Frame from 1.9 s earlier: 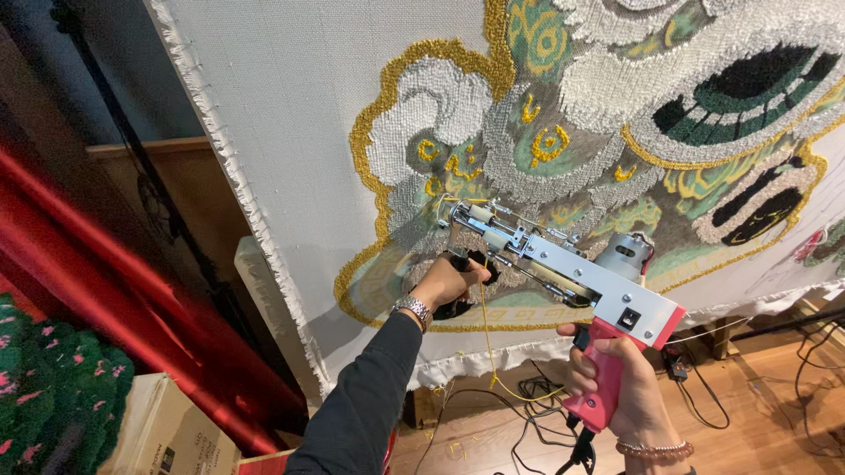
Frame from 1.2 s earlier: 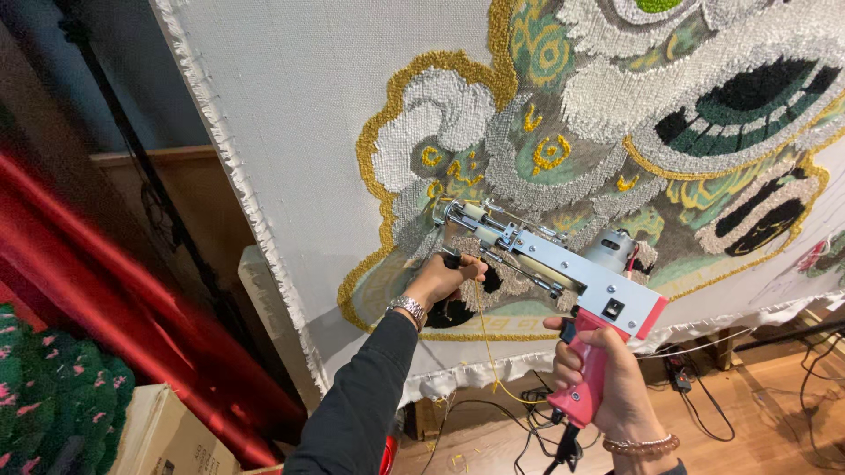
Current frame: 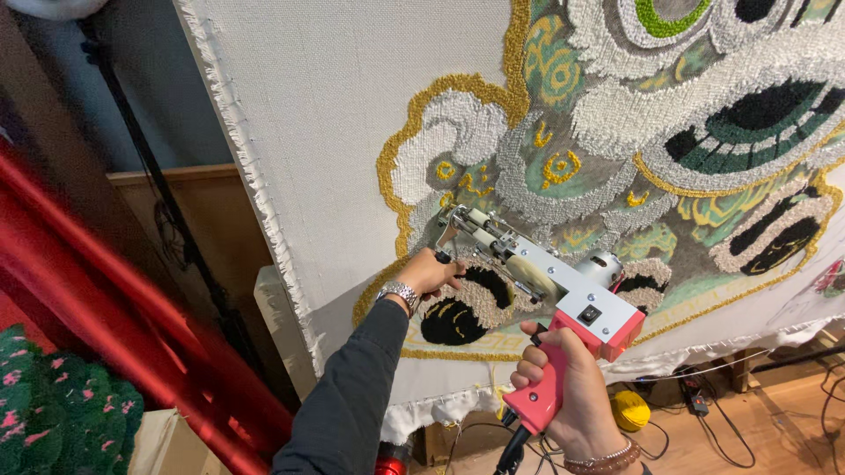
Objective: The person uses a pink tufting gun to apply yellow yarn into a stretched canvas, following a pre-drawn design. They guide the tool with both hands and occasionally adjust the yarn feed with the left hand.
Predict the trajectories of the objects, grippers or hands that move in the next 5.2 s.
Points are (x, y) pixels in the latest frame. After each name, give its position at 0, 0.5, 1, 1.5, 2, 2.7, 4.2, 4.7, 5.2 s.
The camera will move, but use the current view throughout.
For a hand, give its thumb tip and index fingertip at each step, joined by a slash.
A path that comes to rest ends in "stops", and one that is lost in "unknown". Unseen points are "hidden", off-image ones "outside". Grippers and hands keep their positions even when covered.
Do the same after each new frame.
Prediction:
pink and silver tufting gun: (561, 280) (568, 285) (565, 286) (565, 287) (569, 289) (650, 294) (662, 305) (648, 310) (628, 316)
yellow yarn strand: (486, 359) (496, 362) (499, 354) (504, 337) (505, 337) (526, 340) (551, 353) (542, 356) (523, 366)
left hand: (467, 264)/(456, 276) (472, 263)/(441, 263) (477, 260)/(453, 260) (479, 261)/(475, 267) (487, 257)/(484, 265) (536, 266)/(541, 279) (455, 233)/(450, 234) (491, 267)/(477, 269) (520, 293)/(525, 300)
right hand: (545, 337)/(530, 331) (550, 342)/(534, 335) (551, 346)/(539, 340) (553, 348)/(545, 344) (561, 353)/(555, 344) (671, 370)/(638, 348) (667, 388)/(632, 361) (660, 398)/(623, 372) (641, 396)/(605, 375)

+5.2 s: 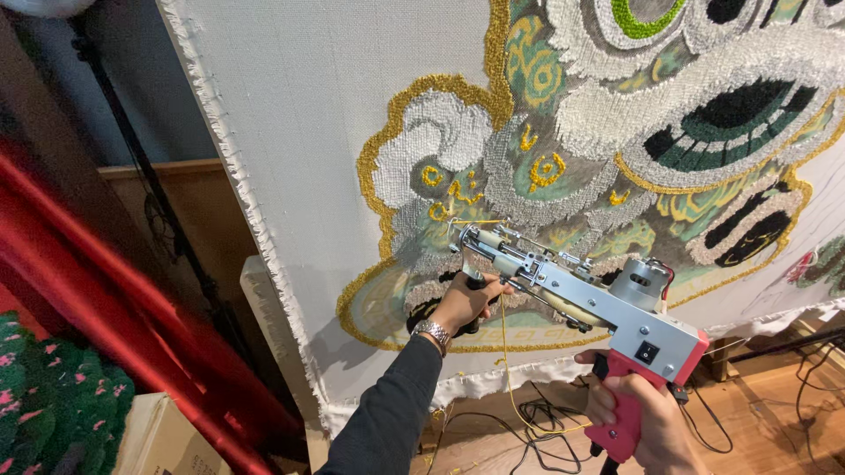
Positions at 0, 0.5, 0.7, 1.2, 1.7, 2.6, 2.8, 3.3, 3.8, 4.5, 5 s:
pink and silver tufting gun: (605, 303) (596, 303) (595, 302) (597, 300) (586, 289) (555, 256) (553, 253) (555, 252) (557, 251) (558, 255) (609, 267)
yellow yarn strand: (506, 354) (492, 356) (490, 356) (495, 351) (491, 345) (491, 328) (492, 325) (487, 319) (500, 314) (485, 323) (515, 334)
left hand: (504, 283)/(508, 291) (496, 289)/(495, 294) (495, 290)/(496, 296) (497, 288)/(499, 293) (493, 279)/(493, 281) (488, 251)/(486, 254) (486, 244)/(484, 248) (484, 242)/(467, 263) (477, 243)/(476, 251) (472, 246)/(473, 251) (511, 263)/(510, 267)
right hand: (615, 379)/(583, 361) (602, 377)/(571, 360) (602, 377)/(570, 360) (601, 374)/(570, 356) (590, 360)/(561, 341) (605, 290)/(605, 259) (601, 284)/(590, 247) (598, 290)/(594, 252) (591, 290)/(592, 268) (573, 310)/(571, 290) (635, 322)/(614, 308)

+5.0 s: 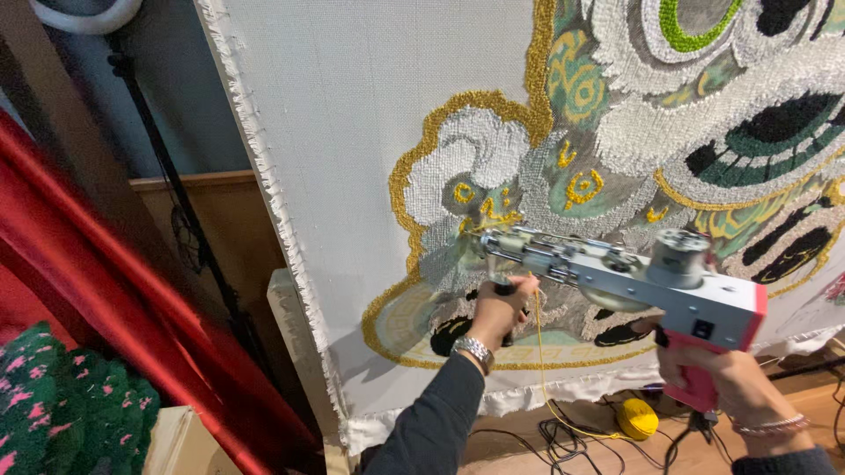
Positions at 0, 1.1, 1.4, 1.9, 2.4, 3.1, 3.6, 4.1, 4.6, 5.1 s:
pink and silver tufting gun: (640, 288) (683, 310) (676, 306) (660, 320) (656, 329) (654, 298) (662, 212) (510, 263) (534, 291) (538, 334)
yellow yarn strand: (540, 354) (577, 350) (566, 348) (559, 356) (557, 360) (542, 385) (533, 335) (711, 419) (776, 448) (672, 309)
left hand: (536, 280)/(534, 284) (462, 227)/(451, 197) (469, 232)/(450, 198) (480, 235)/(464, 204) (489, 248)/(465, 204) (530, 321)/(534, 314) (539, 279)/(534, 288) (436, 311)/(444, 309) (448, 326)/(454, 325) (454, 352)/(456, 362)
right hand: (671, 347)/(647, 331) (688, 393)/(652, 361) (678, 389)/(641, 359) (665, 403)/(632, 371) (664, 414)/(627, 381) (732, 336)/(663, 343) (556, 407)/(569, 402) outside outside (739, 216)/(755, 205)

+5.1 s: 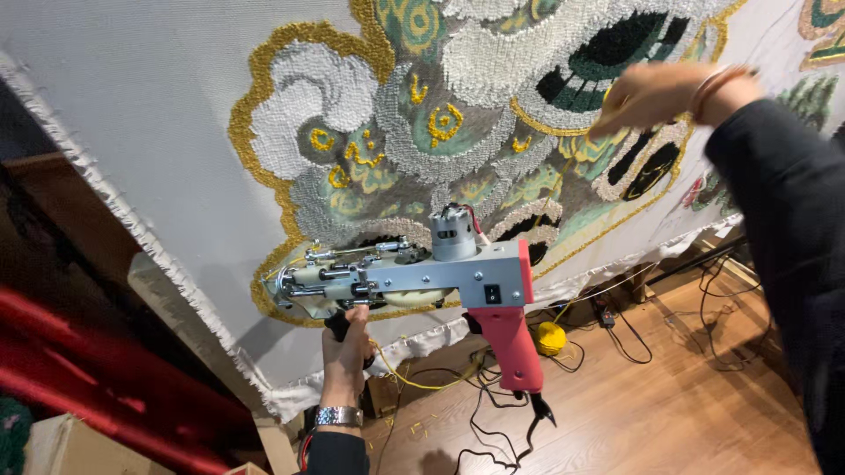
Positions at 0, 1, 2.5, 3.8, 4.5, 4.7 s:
pink and silver tufting gun: (442, 277) (491, 239) (516, 269) (510, 262) (514, 253) (517, 255)
yellow yarn strand: (541, 231) (453, 413) (371, 203) (413, 335) (414, 353) (414, 349)
left hand: (364, 309)/(368, 318) (397, 293)/(387, 276) (363, 185)/(365, 183) (368, 290)/(390, 269) (421, 279)/(415, 292) (423, 275)/(420, 289)
right hand: (591, 136)/(608, 124) (531, 259)/(513, 269) (546, 292)/(535, 301) (546, 290)/(523, 297) (549, 278)/(532, 293) (551, 279)/(529, 292)

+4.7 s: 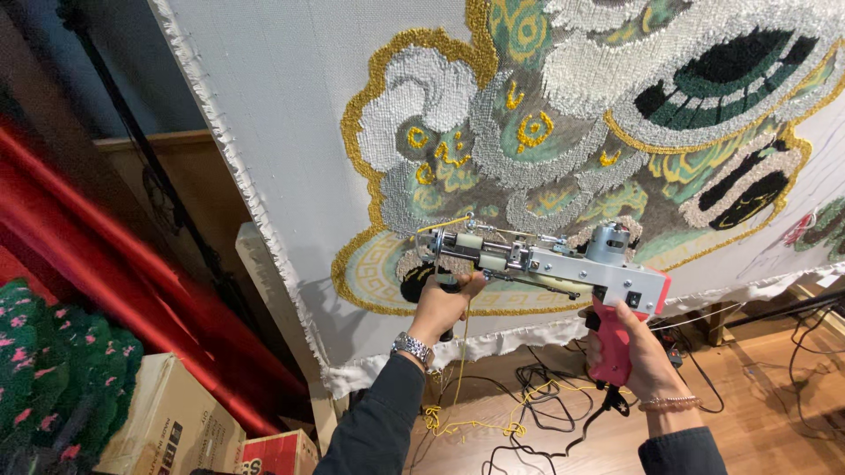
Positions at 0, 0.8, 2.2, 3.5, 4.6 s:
pink and silver tufting gun: (585, 272) (568, 264) (523, 252) (517, 249) (574, 263)
yellow yarn strand: (463, 350) (452, 331) (439, 318) (455, 314) (466, 324)
left hand: (484, 278)/(478, 291) (473, 262)/(459, 269) (439, 244)/(430, 255) (435, 233)/(425, 249) (483, 254)/(482, 253)
right hand: (619, 302)/(592, 312) (574, 302)/(563, 310) (515, 285)/(523, 289) (504, 289)/(507, 295) (581, 314)/(557, 311)

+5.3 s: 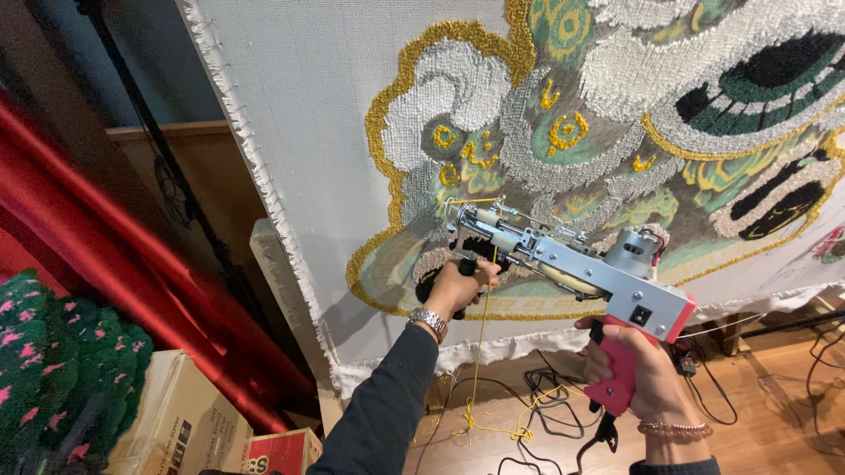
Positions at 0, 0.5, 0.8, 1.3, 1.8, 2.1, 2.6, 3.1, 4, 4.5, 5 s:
pink and silver tufting gun: (597, 274) (591, 269) (586, 263) (541, 256) (545, 256) (544, 255) (550, 254) (599, 256) (599, 268) (582, 260) (557, 254)
yellow yarn strand: (481, 336) (473, 334) (472, 332) (463, 323) (469, 317) (469, 317) (466, 322) (476, 326) (482, 334) (473, 326) (467, 324)
left hand: (496, 269)/(495, 276) (490, 271)/(484, 278) (484, 264)/(485, 266) (473, 239)/(471, 240) (470, 235)/(469, 235) (465, 234)/(456, 247) (470, 234)/(460, 243) (498, 247)/(502, 247) (496, 261)/(499, 262) (490, 250)/(490, 252) (478, 249)/(479, 252)
right hand: (610, 329)/(584, 325) (602, 322)/(575, 321) (591, 314)/(569, 313) (535, 302)/(526, 298) (536, 300)/(531, 305) (535, 299)/(527, 306) (543, 298)/(531, 305) (611, 307)/(581, 308) (612, 321)/(583, 321) (587, 309)/(566, 309) (557, 300)/(541, 300)

